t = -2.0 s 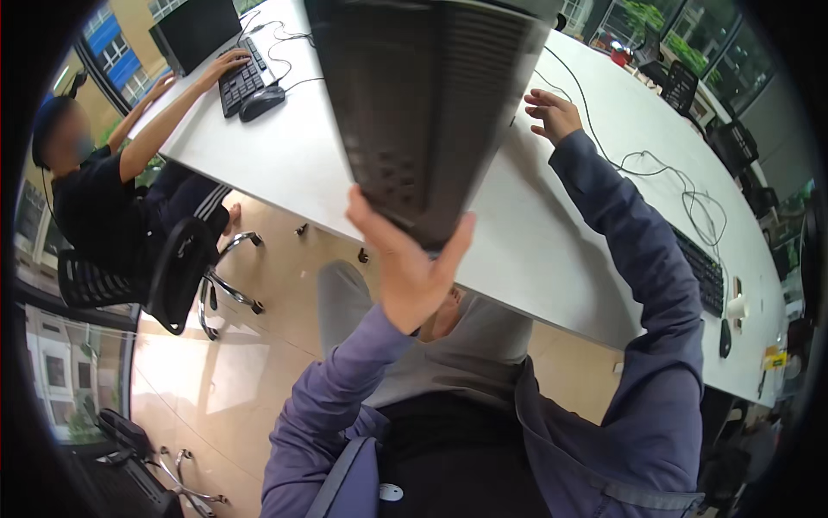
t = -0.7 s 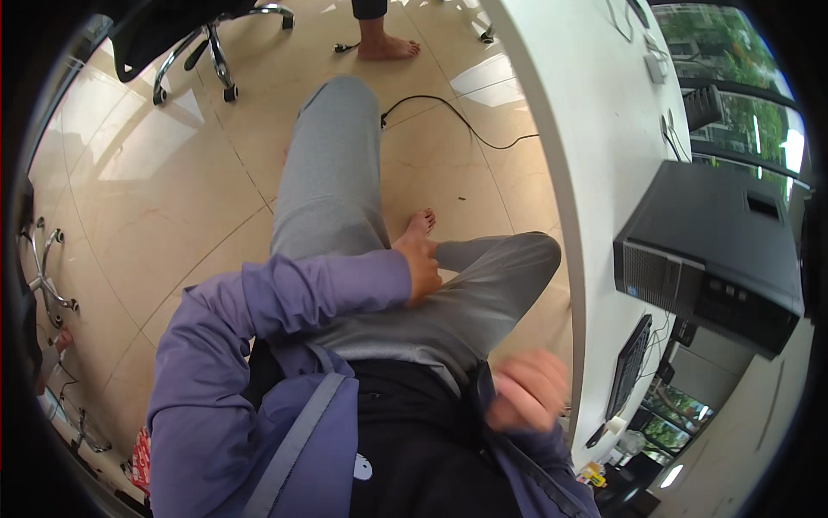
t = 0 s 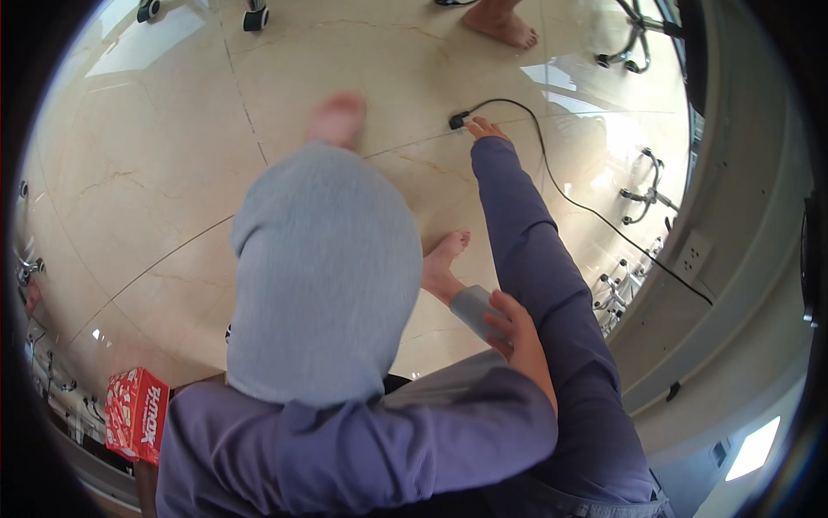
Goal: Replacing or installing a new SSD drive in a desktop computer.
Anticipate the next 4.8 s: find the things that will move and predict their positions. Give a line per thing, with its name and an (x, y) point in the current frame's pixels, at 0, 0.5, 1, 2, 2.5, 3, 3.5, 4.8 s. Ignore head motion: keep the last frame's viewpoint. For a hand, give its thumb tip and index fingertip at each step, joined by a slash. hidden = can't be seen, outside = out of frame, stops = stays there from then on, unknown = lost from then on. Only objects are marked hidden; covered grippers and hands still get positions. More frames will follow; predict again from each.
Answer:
black power cord: (550, 175) (551, 149) (543, 151) (481, 175) (552, 202) (555, 195) (545, 196) (556, 199)
left hand: (468, 245)/(455, 224) (354, 96)/(346, 92) (345, 99)/(335, 95) (487, 328)/(478, 293) (497, 340)/(483, 305) (495, 342)/(482, 312) (491, 345)/(473, 315) (448, 273)/(445, 243)
right hand: (477, 142)/(466, 124) (432, 125)/(450, 111) (427, 120)/(446, 114) (685, 251)/(673, 228) (627, 191)/(643, 187) (689, 243)/(693, 244) (687, 241)/(687, 242) (397, 321)/(397, 310)

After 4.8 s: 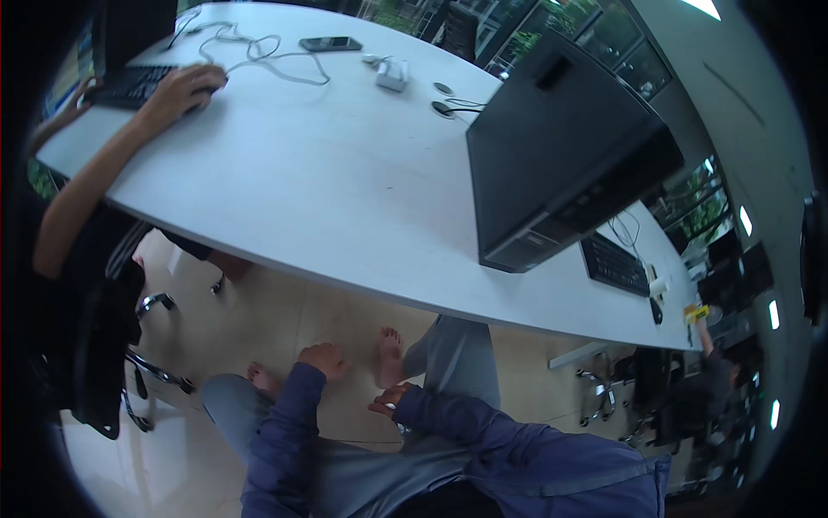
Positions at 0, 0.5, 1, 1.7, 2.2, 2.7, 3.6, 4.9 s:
black power cord: (455, 110) (455, 110) (455, 110) (455, 110) (455, 110) (455, 110) (373, 256) (379, 248)
left hand: (347, 366)/(336, 358) (372, 403)/(375, 384) (372, 412)/(373, 392) (380, 410)/(380, 391) (412, 359)/(409, 357) (408, 349)/(405, 347) (404, 353)/(404, 350) (401, 356)/(398, 353)
right hand: (374, 411)/(378, 407) (357, 394)/(361, 391) (356, 396)/(359, 391) (372, 389)/(376, 383) (418, 331)/(418, 327) (384, 177)/(391, 165) (398, 142)/(410, 145) (414, 144)/(420, 142)

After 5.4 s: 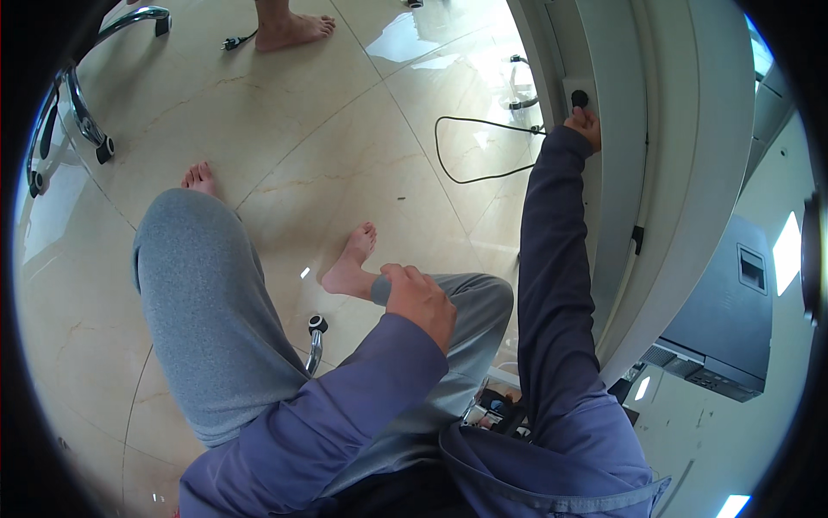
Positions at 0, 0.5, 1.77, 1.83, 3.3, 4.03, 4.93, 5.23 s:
black desktop computer tower: (714, 311) (714, 311) (714, 311) (714, 311) (725, 306) (730, 208) (687, 91) (677, 81)
black power cord: (437, 146) (420, 153) (414, 119) (413, 119) hidden (691, 355) (653, 257) (647, 254)
left hand: (430, 315)/(420, 305) (424, 318)/(415, 306) (423, 320)/(413, 308) (422, 321)/(412, 308) (666, 345)/(733, 342) (709, 355)/(787, 271) (745, 169)/(713, 77) (716, 141)/(695, 39)
right hand: (579, 112)/(582, 111) (551, 106)/(550, 107) (533, 60)/(552, 68) (531, 61)/(550, 70) (559, 454)/(565, 454) (648, 383)/(649, 381) (634, 256)/(634, 244) (630, 250)/(631, 241)

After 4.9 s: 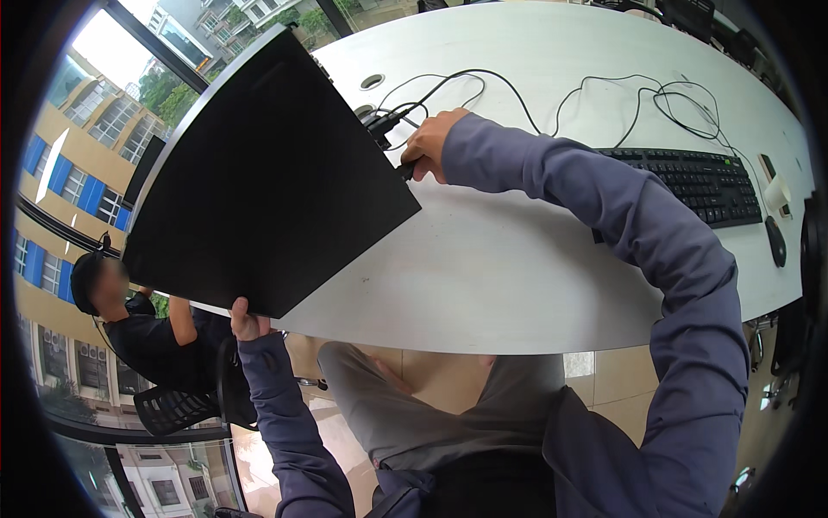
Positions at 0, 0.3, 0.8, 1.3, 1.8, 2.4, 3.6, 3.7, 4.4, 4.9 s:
black desktop computer tower: (269, 184) (273, 184) (268, 185) (272, 182) (274, 177) (278, 176) (251, 188) (260, 188) (290, 174) (288, 171)
black power cord: (405, 168) (411, 169) (389, 146) (367, 114) hidden hidden hidden hidden hidden hidden
black keyboard USB cable: (505, 80) (505, 80) (505, 80) (505, 80) (505, 80) (505, 80) (488, 72) (497, 73) (546, 110) (516, 118)
thin black mouse USB cable: (479, 91) (479, 91) (479, 91) (479, 91) (479, 91) (479, 91) (479, 91) (479, 91) (479, 91) (462, 180)
right hand: (437, 166)/(422, 170) (440, 166)/(428, 164) (409, 144)/(398, 140) (375, 136)/(367, 123) (362, 134)/(361, 122) (439, 167)/(449, 161) (374, 131)/(363, 123) (380, 122)/(369, 118) (479, 76)/(460, 63) (404, 118)/(389, 104)

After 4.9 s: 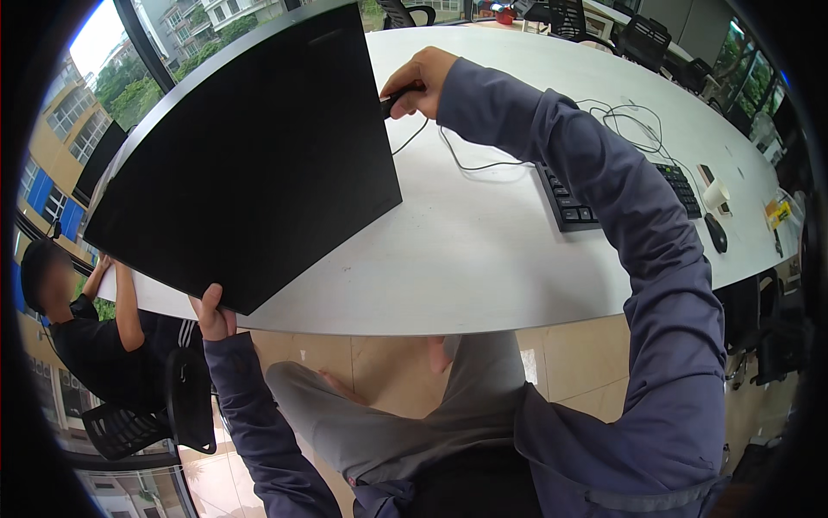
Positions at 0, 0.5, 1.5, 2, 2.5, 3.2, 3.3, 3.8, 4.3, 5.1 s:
black desktop computer tower: (259, 162) (252, 172) (251, 179) (252, 187) (344, 229) (438, 164) (446, 154) (399, 114) (383, 111) (390, 116)
black keyboard USB cable: (541, 126) (571, 135) stops
thin black mouse USB cable: (459, 166) (547, 116) (440, 62) (574, 120) stops
computer side panel: hidden hidden hidden hidden hidden (393, 186) (414, 175) (399, 131) (387, 129) (408, 273)
left hand: (214, 286)/(196, 251) (210, 295)/(197, 259) (205, 309)/(201, 272) (218, 296)/(197, 265) (433, 348)/(328, 364) (284, 125)/(317, 120) (290, 128)/(320, 123) (288, 180)/(273, 175) (338, 90)/(180, 107) (392, 327)/(180, 327)
right hand: (397, 114)/(383, 100) (544, 45)/(544, 37) (454, 78)/(444, 65) (410, 79)/(405, 62) (404, 412)/(404, 276) (445, 338)/(541, 241) (467, 319)/(549, 221) (500, 167)/(501, 125) (509, 104)/(533, 73) (608, 241)/(617, 220)

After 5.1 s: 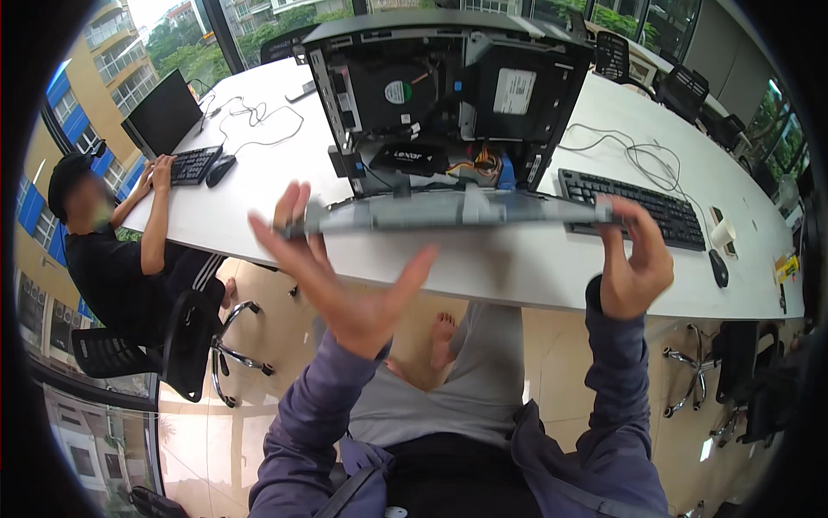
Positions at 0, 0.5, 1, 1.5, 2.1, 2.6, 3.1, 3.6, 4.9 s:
computer side panel: (446, 211) (447, 284) (455, 288) stops
black Dell drive cover with white label: (515, 93) (515, 93) (515, 93) (515, 93) (504, 93) (501, 93) (471, 97) (498, 252) (481, 252)
black Lexar SSD: (409, 158) (409, 158) (409, 158) (409, 158) (409, 158) (409, 158) (409, 158) (409, 158) (433, 196)
left hand: (426, 253)/(252, 211) (401, 409)/(318, 367) (295, 346)/(263, 286) (488, 106)/(439, 74) (483, 92)/(449, 69) (474, 91)/(440, 70) (443, 91)/(414, 67) (471, 240)/(453, 229) (407, 224)/(426, 201)
right hand: (603, 223)/(610, 204) (557, 329)/(559, 333) (607, 299)/(598, 280) (562, 114)/(571, 106) (555, 112)/(562, 107) (573, 118)/(567, 112) (604, 133)/(611, 110) (532, 301)/(538, 204) (477, 208)/(465, 189)

